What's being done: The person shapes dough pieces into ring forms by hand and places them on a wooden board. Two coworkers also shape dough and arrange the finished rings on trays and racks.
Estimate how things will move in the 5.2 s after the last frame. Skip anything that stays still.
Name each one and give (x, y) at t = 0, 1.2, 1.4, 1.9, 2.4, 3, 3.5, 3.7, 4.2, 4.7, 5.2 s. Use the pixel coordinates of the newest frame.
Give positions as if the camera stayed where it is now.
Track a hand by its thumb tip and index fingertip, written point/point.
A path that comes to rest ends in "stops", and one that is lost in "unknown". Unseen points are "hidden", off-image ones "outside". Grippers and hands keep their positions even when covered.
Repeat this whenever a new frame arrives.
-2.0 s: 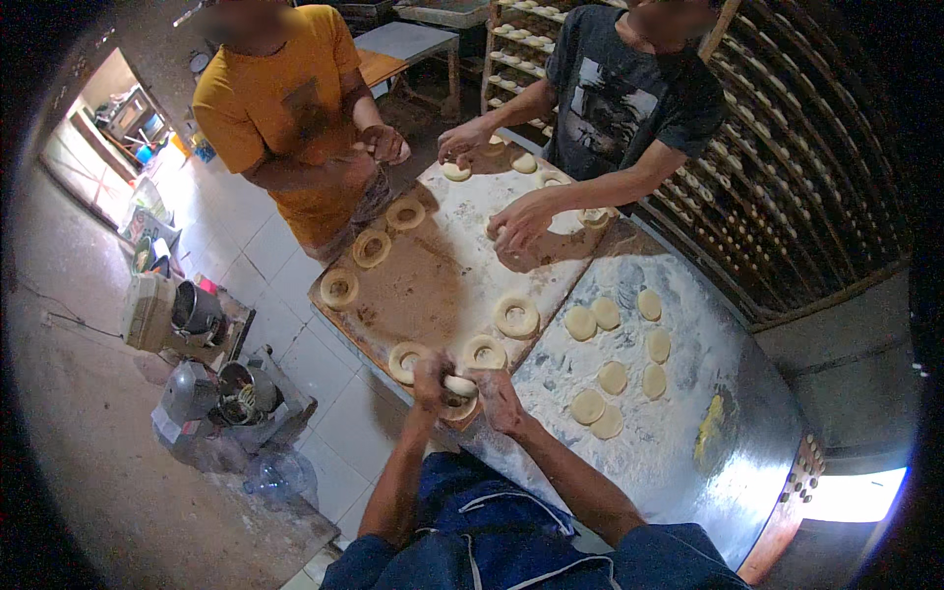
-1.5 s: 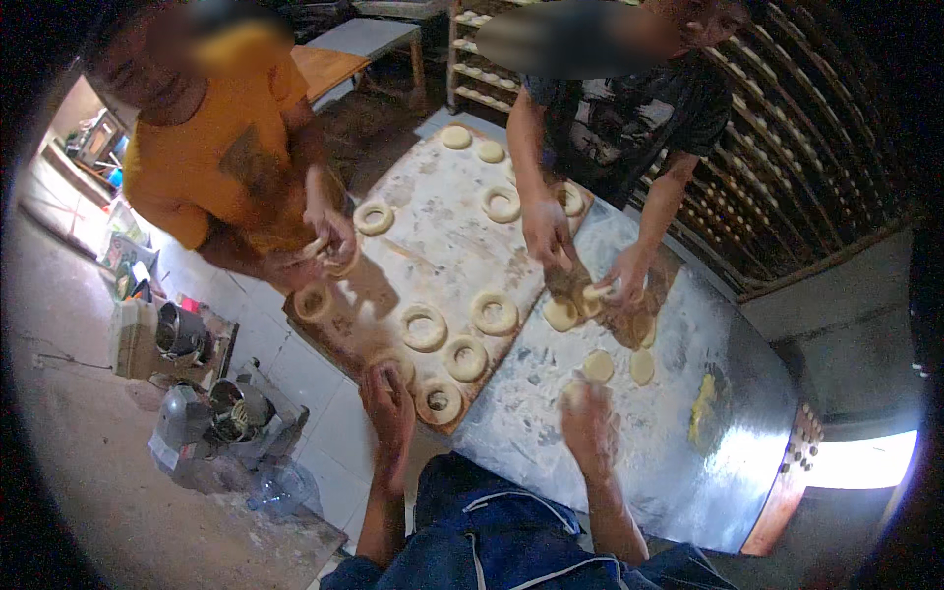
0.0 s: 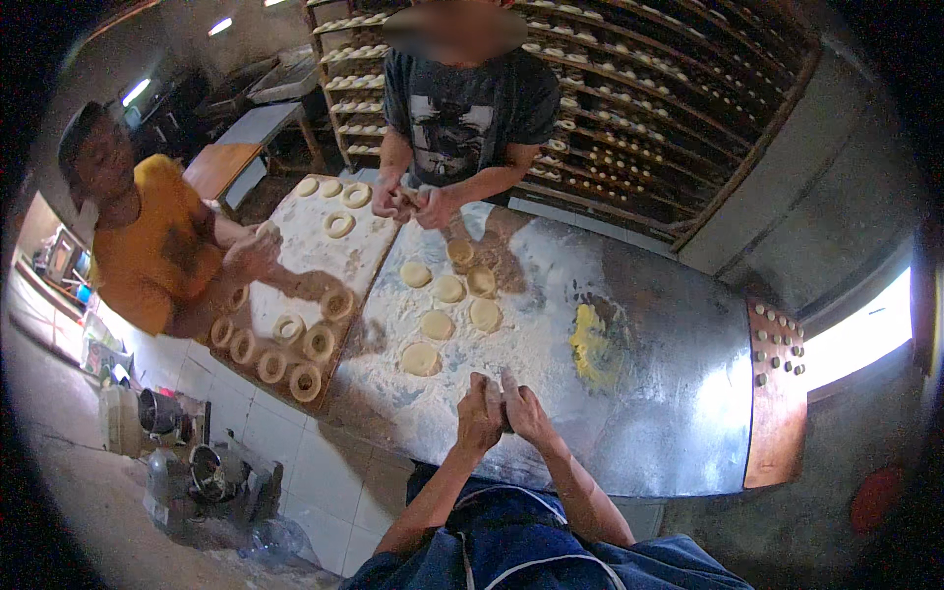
pale dough piece: (500, 401) (351, 275) stops
pale dough piece: (437, 324) hidden hidden (428, 330) (467, 372) (492, 399) (456, 408) (426, 396) (333, 364) (324, 300) (299, 296)
left hand: (482, 390)/(482, 394) (333, 266)/(344, 279) (345, 280)/(344, 274) (380, 337)/(378, 332) (458, 376)/(458, 363) (462, 385)/(472, 394) (441, 387)/(452, 396) (408, 375)/(422, 386) (321, 348)/(335, 360) (309, 295)/(305, 286) (379, 341)/(373, 332)
right hand: (503, 376)/(495, 406) (356, 281)/(364, 276) (393, 277)/(405, 265) (414, 309)/(431, 295) (464, 387)/(467, 352) (503, 374)/(490, 398) (457, 381)/(449, 409) (430, 373)/(425, 398) (334, 345)/(341, 370) (351, 315)/(361, 292) (434, 372)/(443, 357)

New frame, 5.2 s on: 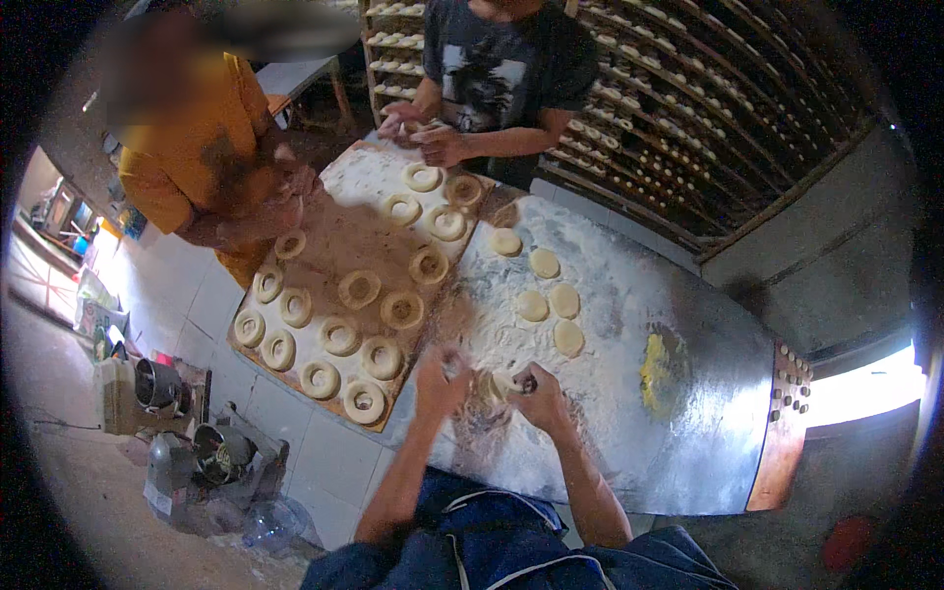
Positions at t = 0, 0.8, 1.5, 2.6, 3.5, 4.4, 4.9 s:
pale dough piece: (499, 385) (590, 447) (575, 437) (385, 255) (380, 249) stops
pale dough piece: (565, 301) (565, 301) (565, 301) (565, 301) (549, 316) (586, 407) (564, 408)
left hand: (459, 357)/(450, 344) (580, 446)/(573, 419) (565, 418)/(561, 426) (351, 243)/(363, 259) (521, 316)/(519, 309) (573, 398)/(574, 391) (553, 389)/(553, 400)
right hand: (514, 393)/(524, 376) (600, 443)/(590, 414) (585, 415)/(568, 429) (387, 275)/(400, 253) (558, 318)/(565, 309) (605, 385)/(585, 401) (579, 404)/(568, 395)

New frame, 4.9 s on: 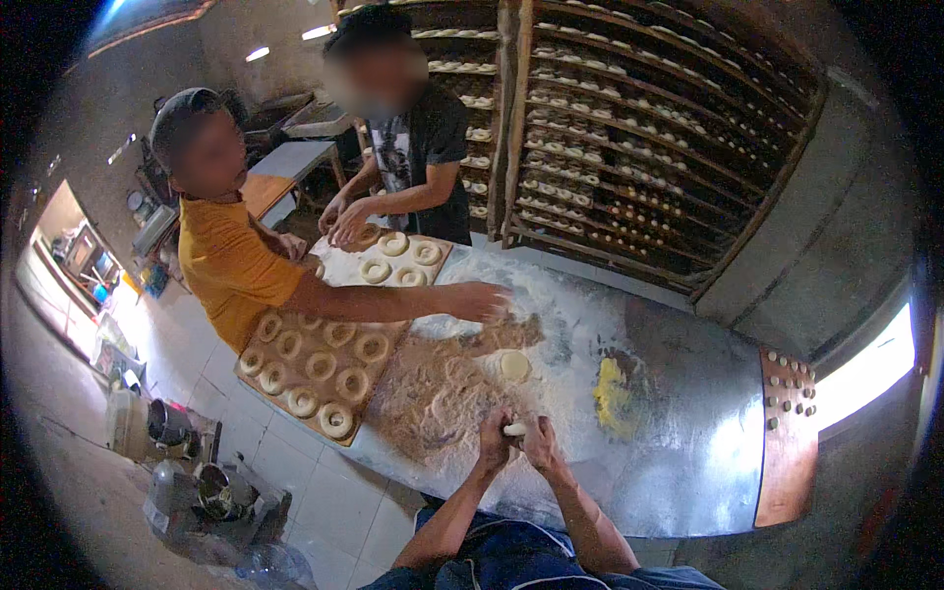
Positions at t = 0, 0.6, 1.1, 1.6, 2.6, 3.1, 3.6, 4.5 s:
pale dough piece: (515, 429) (454, 414) (358, 338) (331, 288) stops
left hand: (501, 411)/(505, 423) (428, 388)/(441, 397) (325, 318)/(342, 328) (307, 373)/(304, 371) (540, 518)/(546, 501) (452, 508)/(442, 488) (457, 501)/(440, 481) (454, 487)/(450, 482)
right hand: (526, 422)/(521, 420) (459, 412)/(460, 403) (357, 329)/(362, 332) (419, 409)/(426, 392) (551, 498)/(504, 493) (628, 514)/(624, 516) (633, 498)/(635, 496) (629, 500)/(631, 497)

